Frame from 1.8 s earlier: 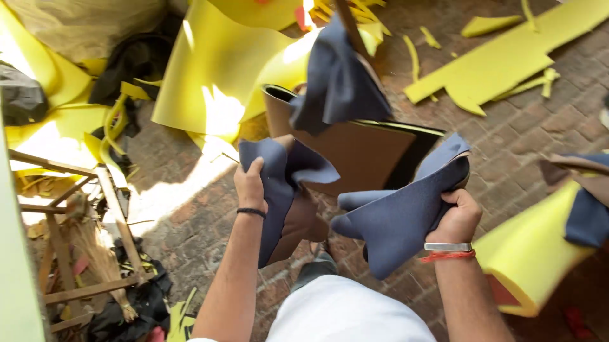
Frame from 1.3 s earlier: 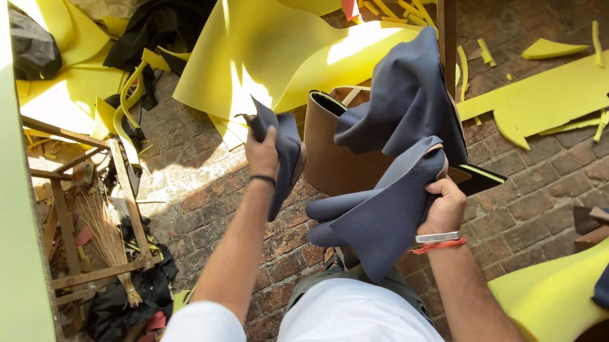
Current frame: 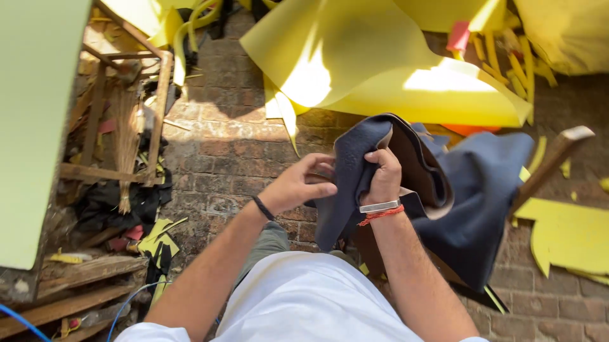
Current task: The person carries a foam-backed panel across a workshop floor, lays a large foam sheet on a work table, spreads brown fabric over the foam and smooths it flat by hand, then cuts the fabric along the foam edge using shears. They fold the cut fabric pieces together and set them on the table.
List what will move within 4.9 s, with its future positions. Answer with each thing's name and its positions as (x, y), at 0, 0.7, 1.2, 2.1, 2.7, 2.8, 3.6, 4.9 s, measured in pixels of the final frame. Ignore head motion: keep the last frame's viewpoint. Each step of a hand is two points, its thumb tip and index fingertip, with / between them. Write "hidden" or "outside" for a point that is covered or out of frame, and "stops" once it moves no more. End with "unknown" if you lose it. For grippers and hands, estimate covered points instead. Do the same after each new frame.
long brown fabric with blue backing: (376, 171) (143, 138) (38, 88) outside (6, 113) outside (3, 43) outside
left hand: (331, 184)/(328, 156) (65, 152)/(57, 144) outside outside (14, 215)/(8, 226) (3, 200)/(3, 204) (41, 182)/(27, 192) outside
right hand: (369, 154)/(362, 144) (197, 64)/(201, 64) outside outside (46, 137)/(55, 140) (24, 146)/(34, 148) (37, 9)/(45, 15) (26, 76)/(29, 78)

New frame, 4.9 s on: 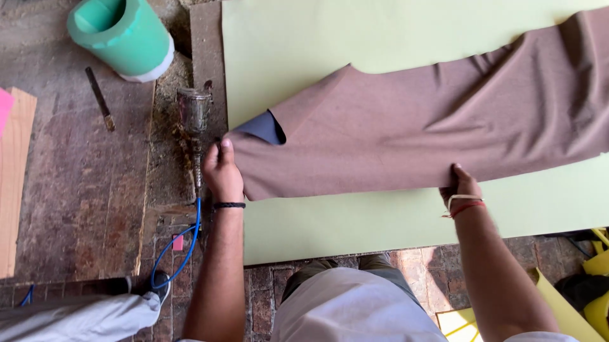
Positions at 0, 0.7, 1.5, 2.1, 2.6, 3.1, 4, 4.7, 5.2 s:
long brown fabric with blue backing: (428, 123) (403, 156) (386, 175) (392, 181) (396, 180) (393, 175) (380, 183) (428, 180) (475, 185)
left hand: (226, 142)/(230, 151) (236, 186)/(238, 191) (234, 217)/(232, 220) (236, 226)/(232, 228) (239, 230)/(233, 229) (258, 141)/(235, 125) (250, 140)/(244, 127) (350, 218)/(337, 190) (330, 212)/(316, 189)
right hand: (458, 161)/(454, 161) (457, 195)/(455, 194) (452, 218)/(451, 218) (445, 229)/(444, 227) (442, 231)/(443, 232) (445, 233)/(445, 235) (444, 238)/(444, 240) (559, 170)/(557, 170) outside

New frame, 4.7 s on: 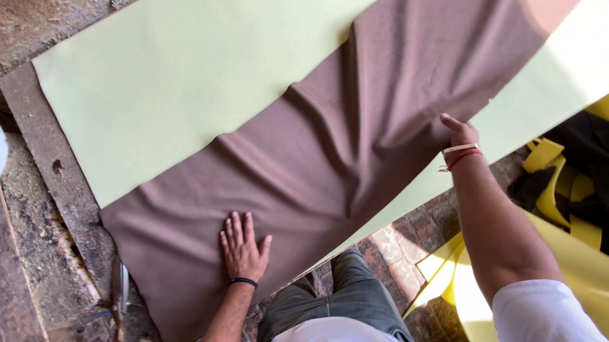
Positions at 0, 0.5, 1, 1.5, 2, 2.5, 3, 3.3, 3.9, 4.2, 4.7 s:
long brown fabric with blue backing: (328, 166) (371, 155) (361, 156) (353, 152) (342, 169) (303, 179) (281, 187) (271, 194) (291, 187) (331, 179) (371, 146)
left hand: (269, 235)/(245, 212) (246, 237)/(225, 218) (262, 236)/(240, 214) (303, 251)/(290, 222) (276, 270)/(269, 250) (179, 308)/(163, 313) (160, 306)/(156, 313) (173, 310)/(165, 315) (208, 252)/(185, 235) (250, 211)/(226, 189) (280, 188)/(251, 172)
right hand: (441, 110)/(441, 109) (501, 150)/(504, 145) (471, 155)/(471, 151) (404, 192)/(402, 192) (397, 208)/(416, 201) (274, 248)/(261, 220) (244, 250)/(226, 232) (241, 288)/(220, 280) (251, 257)/(240, 239) (311, 234)/(299, 221) (379, 90)/(363, 78)

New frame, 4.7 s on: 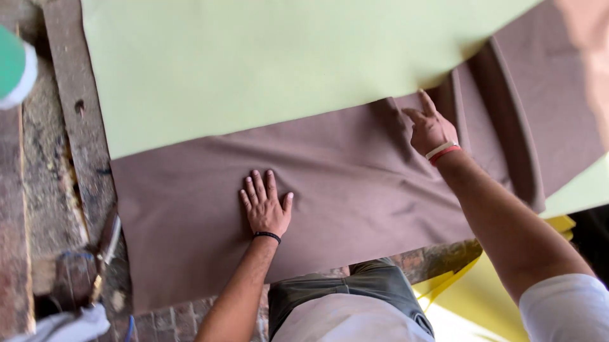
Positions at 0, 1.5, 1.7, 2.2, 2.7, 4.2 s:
long brown fabric with blue backing: (390, 181) (387, 174) (391, 178) (397, 180) (401, 165) (436, 148)
left hand: (290, 192)/(266, 169) (347, 175)/(330, 149) (385, 178)/(375, 147) (410, 186)/(401, 153) (407, 197)/(401, 162) (409, 193)/(381, 179)
right hand: (416, 128)/(404, 110) (429, 148)/(432, 137) (503, 185)/(515, 178) (528, 167)/(524, 176) (531, 165)/(550, 171) outside

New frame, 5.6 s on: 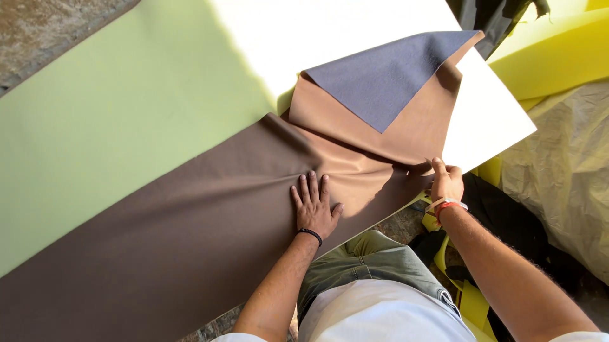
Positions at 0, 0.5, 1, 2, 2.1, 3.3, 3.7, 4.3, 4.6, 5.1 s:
long brown fabric with blue backing: (233, 219) (245, 202) (260, 187) (294, 173) (293, 172) (298, 169) (283, 172) (263, 175) (261, 166) (285, 155)
left hand: (342, 205)/(324, 175) (336, 182)/(305, 168) (329, 187)/(296, 186) (360, 175)/(333, 160) (363, 173)/(336, 159) (394, 164)/(369, 143) (385, 146)/(364, 127) (363, 131)/(342, 114) (340, 102)/(320, 89) (375, 70)/(357, 51)
right hand: (435, 159)/(441, 169) (420, 50)/(427, 8) outside (539, 66)/(536, 73) (546, 61)/(535, 70) (526, 113)/(529, 108) (436, 59)/(443, 42) (392, 24)/(393, 20) (388, 27)/(397, 11) (430, 48)/(426, 48)

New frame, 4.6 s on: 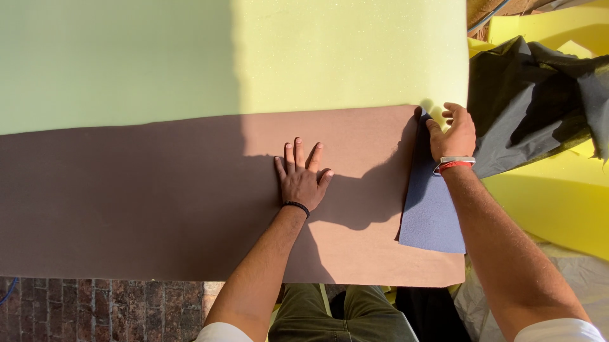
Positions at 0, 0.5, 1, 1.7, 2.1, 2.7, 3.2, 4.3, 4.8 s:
long brown fabric with blue backing: (209, 198) (236, 202) (240, 201) (253, 202) (208, 187) stops
left hand: (331, 171)/(319, 146) (385, 159)/(378, 128) (383, 162)/(377, 129) (384, 162)/(377, 130) (290, 195)/(275, 168) (149, 226)/(125, 211) (98, 221)/(77, 205) outside outside
right hand: (426, 122)/(447, 110) (459, 171)/(457, 166) (442, 182)/(447, 170) (396, 167)/(419, 137) (319, 191)/(324, 158) (144, 215)/(138, 183) (80, 165)/(78, 136) outside outside

